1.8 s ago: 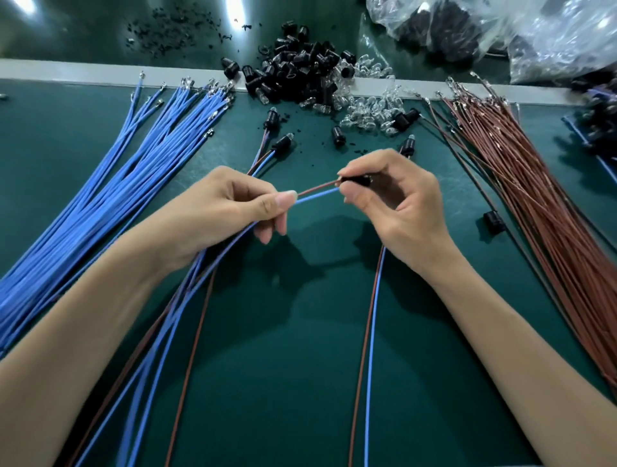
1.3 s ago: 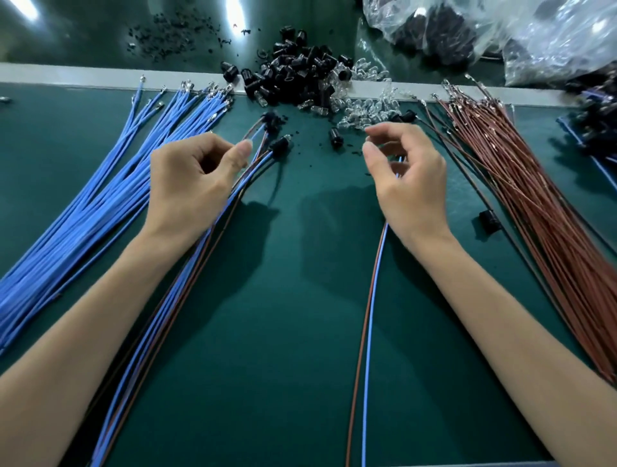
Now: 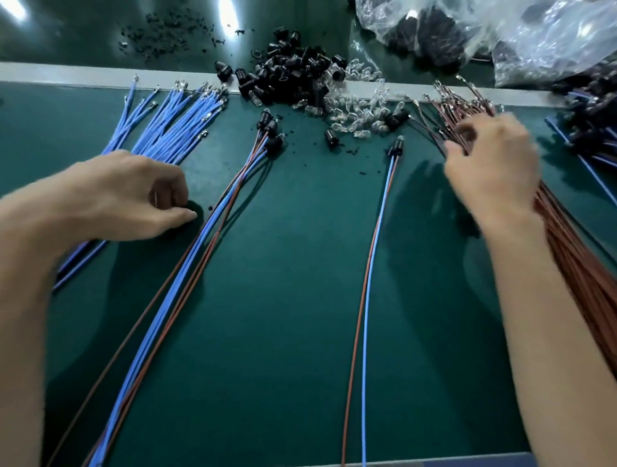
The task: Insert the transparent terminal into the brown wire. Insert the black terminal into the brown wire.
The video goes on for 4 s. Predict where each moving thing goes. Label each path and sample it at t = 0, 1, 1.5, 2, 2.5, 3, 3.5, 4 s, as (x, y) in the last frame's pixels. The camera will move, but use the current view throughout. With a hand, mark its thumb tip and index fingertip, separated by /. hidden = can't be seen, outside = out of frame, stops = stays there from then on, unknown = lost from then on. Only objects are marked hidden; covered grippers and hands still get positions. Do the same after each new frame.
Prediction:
black plastic socket: (193, 209) (270, 171) (314, 243) (286, 180) (279, 182) (282, 188) (288, 196) (289, 200)
brown wire with metal terminal: hidden hidden (382, 138) (410, 121) (412, 120) (414, 132) (423, 144) (420, 153)
left hand: (198, 213)/(180, 210) (277, 171)/(281, 166) (319, 248)/(322, 249) (289, 190)/(291, 179) (287, 190)/(281, 174) (293, 193)/(287, 179) (297, 201)/(293, 187) (301, 207)/(293, 194)

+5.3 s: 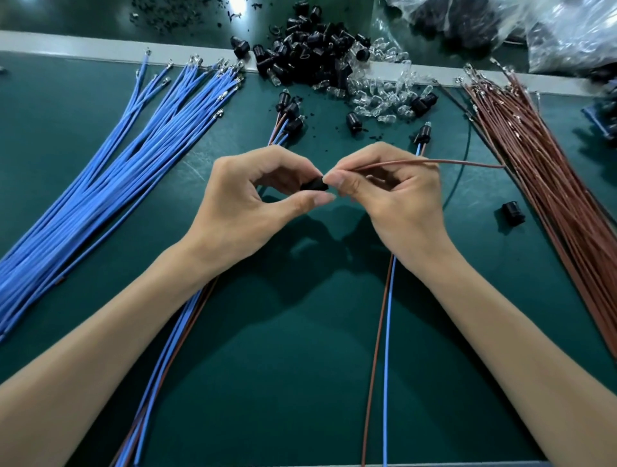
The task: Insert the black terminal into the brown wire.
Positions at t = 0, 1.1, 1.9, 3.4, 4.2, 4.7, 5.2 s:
black plastic socket: (315, 185) (314, 157) (318, 169) (325, 184) (318, 178) (311, 174) (312, 173)
brown wire with metal terminal: (458, 163) (455, 161) (458, 161) (456, 176) (448, 177) stops
left hand: (333, 195)/(321, 176) (319, 173)/(303, 137) (326, 186)/(317, 160) (309, 171)/(313, 191) (295, 163)/(290, 184) (289, 162)/(294, 182) (300, 156)/(289, 187)
right hand: (320, 170)/(332, 169) (336, 157)/(340, 149) (340, 156)/(344, 153) (326, 169)/(323, 170) (325, 166)/(321, 164) (318, 168)/(319, 149) (318, 165)/(316, 152)

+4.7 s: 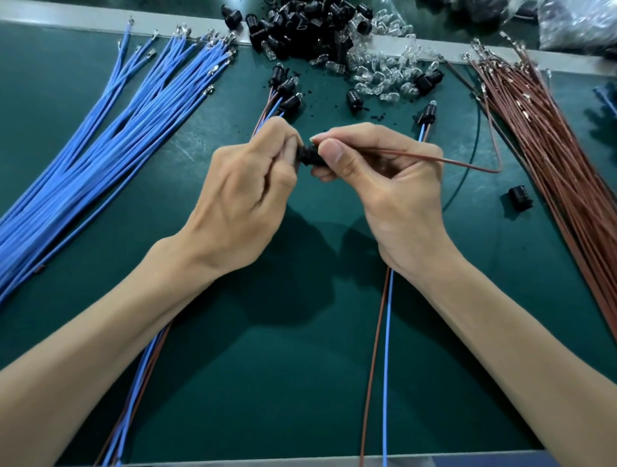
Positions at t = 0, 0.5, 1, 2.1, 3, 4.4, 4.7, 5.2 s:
black plastic socket: (310, 155) (311, 154) (310, 155) (312, 142) (325, 165) (322, 149) (193, 63) (202, 62)
brown wire with metal terminal: (455, 163) (458, 164) (454, 171) (463, 149) (453, 124) (249, 248) (224, 250) (214, 247)
left hand: (286, 142)/(292, 165) (298, 135)/(287, 169) (286, 134)/(291, 164) (320, 158)/(310, 128) (336, 172)/(329, 148) (324, 162)/(326, 143) (193, 78)/(198, 65) (198, 70)/(205, 62)
right hand: (318, 149)/(319, 127) (317, 145)/(316, 130) (318, 149)/(312, 144) (338, 135)/(328, 133) (334, 138)/(336, 146) (331, 149)/(318, 133) (217, 126)/(208, 126) (239, 75)/(200, 77)

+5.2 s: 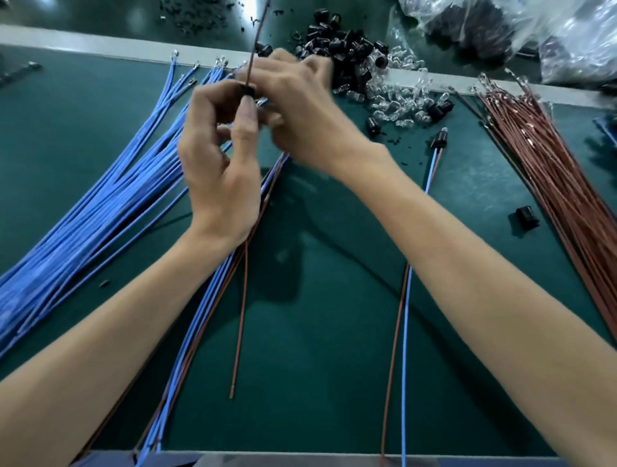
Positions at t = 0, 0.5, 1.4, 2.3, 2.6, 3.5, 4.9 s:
black plastic socket: (248, 91) (321, 156) (336, 166) (326, 159) (326, 163) (333, 174) (340, 182)
brown wire with metal terminal: (246, 250) (247, 261) (242, 274) (236, 285) (234, 286) (235, 284) (231, 288)
blue wire with metal terminal: hidden (445, 90) (472, 117) (473, 113) (478, 119) (487, 132) (496, 110)
left hand: (244, 97)/(250, 91) (321, 158)/(326, 154) (335, 176)/(343, 161) (334, 165)/(332, 143) (336, 170)/(334, 147) (343, 182)/(345, 155) (342, 184)/(347, 178)
right hand: (272, 101)/(237, 102) (437, 106)/(442, 107) (380, 130)/(371, 135) (405, 116)/(417, 115) (383, 130)/(399, 126) (366, 142)/(372, 144) (395, 126)/(378, 153)

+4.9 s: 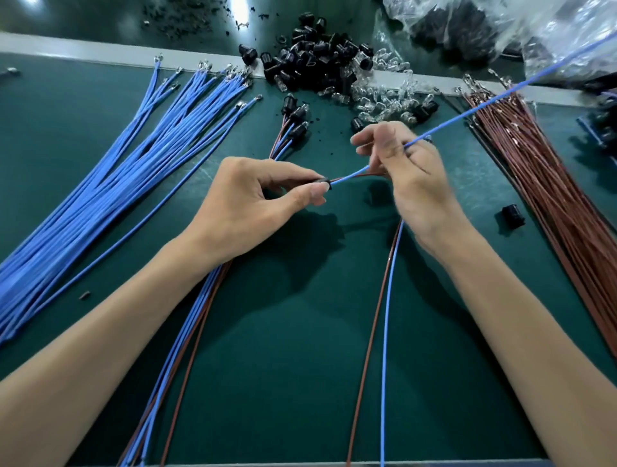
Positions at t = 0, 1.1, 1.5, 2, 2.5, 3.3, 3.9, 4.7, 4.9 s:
black plastic socket: (324, 184) (327, 203) (323, 198) (327, 202) (325, 200) (325, 199) (282, 185) (281, 193) (283, 195)
brown wire with metal terminal: (214, 294) (218, 298) (228, 298) (218, 317) (203, 320) (216, 317) (200, 320) stops
blue wire with metal terminal: (477, 108) (434, 128) (430, 131) (361, 181) (280, 242) (218, 302) (200, 307) (209, 305) (211, 303)
left hand: (326, 185)/(331, 179) (328, 209)/(330, 213) (328, 202)/(327, 212) (331, 206)/(331, 211) (329, 206)/(330, 211) (326, 204)/(326, 207) (326, 175)/(320, 189) (328, 186)/(316, 199) (328, 188)/(320, 198)
right hand: (379, 126)/(363, 154) (361, 148)/(359, 166) (408, 110)/(378, 159) (391, 125)/(376, 164) (390, 123)/(383, 131) (356, 171)/(356, 164) (334, 156)/(329, 146) (334, 189)/(327, 187) (329, 190)/(324, 185)

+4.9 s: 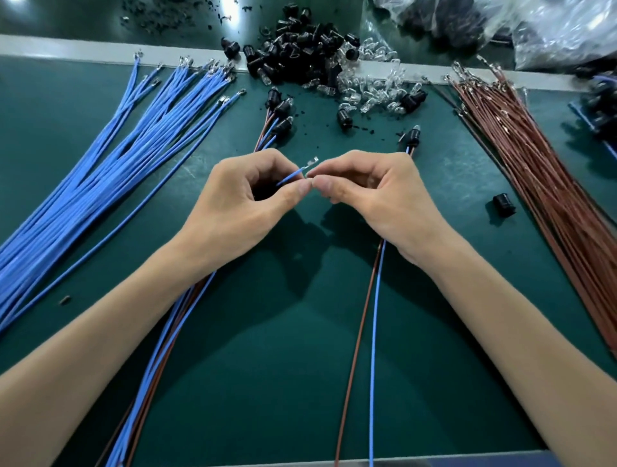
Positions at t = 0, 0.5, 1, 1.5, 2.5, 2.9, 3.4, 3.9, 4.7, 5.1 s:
brown wire with metal terminal: (185, 318) (181, 324) (183, 321) (180, 325) (182, 325) (183, 320) (177, 328) (173, 331) (178, 324) (180, 321)
blue wire with metal terminal: (195, 303) (191, 309) (194, 308) (191, 308) (191, 310) (192, 307) (187, 315) (188, 316) (193, 310) (196, 305)
left hand: (312, 182)/(305, 193) (309, 183)/(303, 196) (313, 189)/(305, 201) (311, 187)/(301, 199) (311, 187)/(300, 203) (306, 184)/(300, 199) (307, 180)/(301, 196) (303, 163)/(296, 149) (306, 160)/(298, 151) (307, 167)/(307, 175)
right hand: (313, 184)/(308, 179) (321, 171)/(320, 161) (318, 177)/(314, 168) (316, 188)/(313, 168) (322, 178)/(318, 172) (318, 179)/(312, 176) (317, 178)/(313, 171) (314, 178)/(310, 153) (308, 186)/(304, 169) (309, 182)/(314, 156)

